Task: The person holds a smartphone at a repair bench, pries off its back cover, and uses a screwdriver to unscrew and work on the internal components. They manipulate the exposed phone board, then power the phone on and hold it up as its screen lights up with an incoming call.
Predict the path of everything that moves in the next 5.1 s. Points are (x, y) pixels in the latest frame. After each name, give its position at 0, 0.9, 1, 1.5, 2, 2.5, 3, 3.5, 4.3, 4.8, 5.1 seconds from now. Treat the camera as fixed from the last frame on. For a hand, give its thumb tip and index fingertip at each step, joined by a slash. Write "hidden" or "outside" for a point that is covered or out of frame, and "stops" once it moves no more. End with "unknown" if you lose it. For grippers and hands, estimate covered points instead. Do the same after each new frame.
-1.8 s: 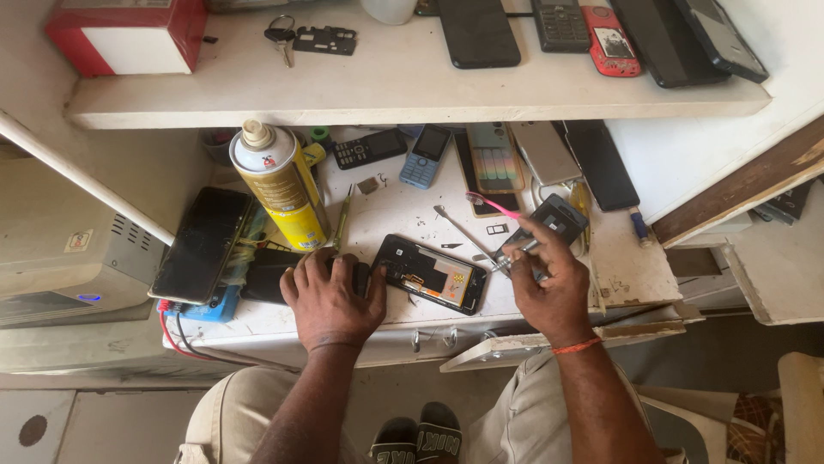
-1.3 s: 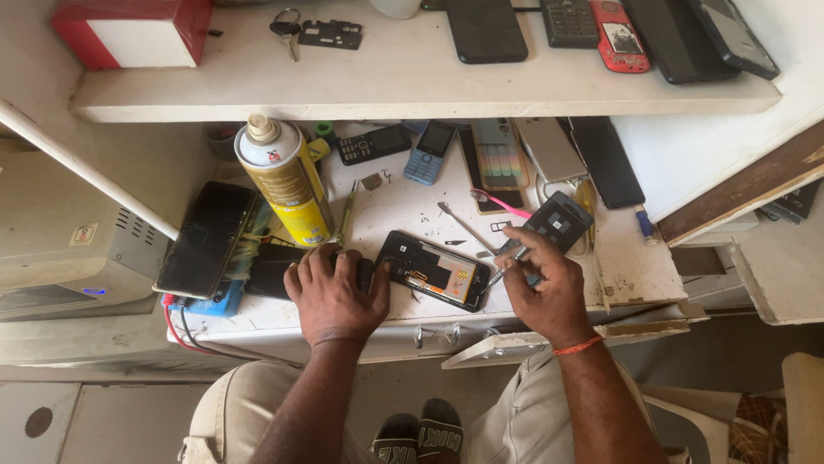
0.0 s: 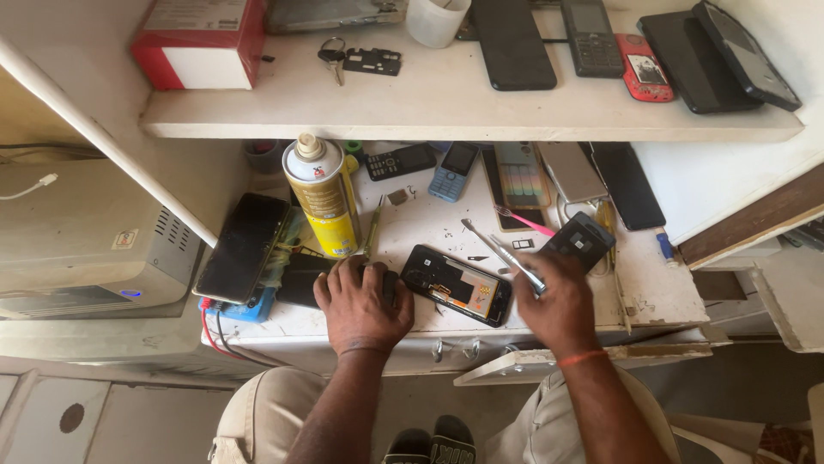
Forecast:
silver metal screwdriver: (519, 263) (460, 302) (461, 303) (463, 288) (467, 293) (467, 290) (505, 257) (519, 273) stops
left hand: (400, 286)/(380, 274) (402, 286)/(392, 262) (408, 285)/(391, 262) (423, 300)/(391, 271) (435, 303)/(397, 279) (432, 302)/(392, 281) (428, 310)/(403, 280) stops
right hand: (513, 273)/(518, 255) (483, 318)/(511, 280) (485, 316)/(516, 275) (494, 291)/(512, 272) (489, 298)/(512, 284) (490, 296)/(501, 281) (508, 264)/(506, 259) (475, 225)/(470, 217) (482, 232)/(480, 223) stops

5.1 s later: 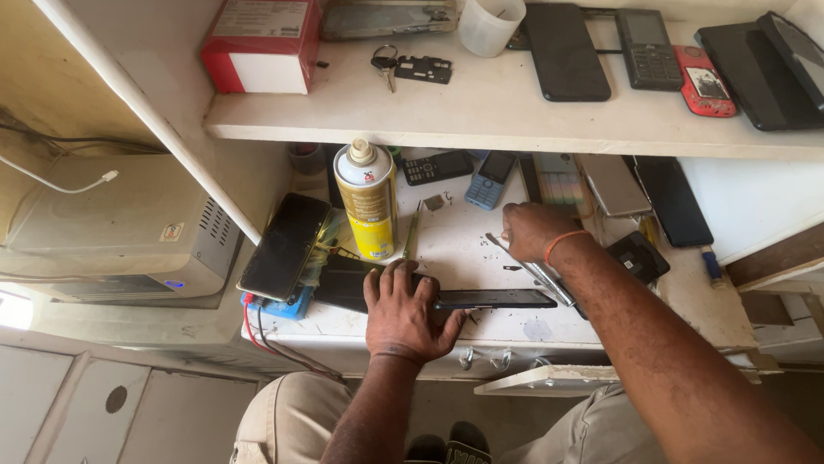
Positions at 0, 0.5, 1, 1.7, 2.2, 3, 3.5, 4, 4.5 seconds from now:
right hand: (513, 241)/(514, 233) (511, 235)/(519, 234) (507, 239)/(516, 241) (508, 237)/(507, 234) (507, 237)/(508, 237) (522, 229)/(513, 223) (462, 223)/(465, 218) (328, 310)/(290, 265) (323, 294)/(305, 273)

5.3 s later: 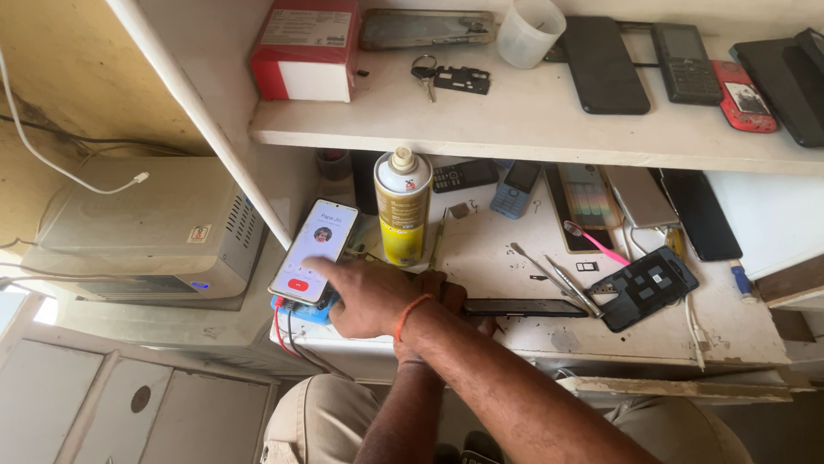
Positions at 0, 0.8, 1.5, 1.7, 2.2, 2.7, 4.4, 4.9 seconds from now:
opened black smartphone: (521, 308) (521, 308) (514, 306) (514, 307) (508, 305) (503, 304) (506, 305) (512, 308)
smartphone in clear case: (314, 251) (314, 250) (343, 314) (394, 348) (546, 313) (756, 227) hidden hidden
left hand: (483, 328)/(454, 295) (489, 330)/(455, 300) (421, 300)/(432, 282) (378, 323)/(398, 284) (451, 317)/(439, 290) (480, 317)/(446, 297) stops
right hand: (341, 304)/(312, 262) (328, 250)/(330, 264) (382, 275)/(308, 281) (426, 296)/(359, 284) (593, 292)/(523, 263) outside/(677, 226) outside (582, 180)/(583, 180)

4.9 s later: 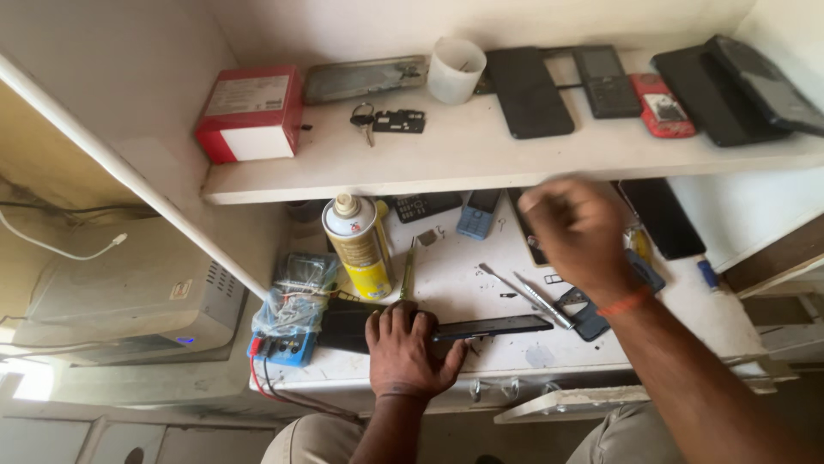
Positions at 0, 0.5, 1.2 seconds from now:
right hand: (531, 199)/(533, 198) (503, 231)/(503, 218) (515, 221)/(506, 200)

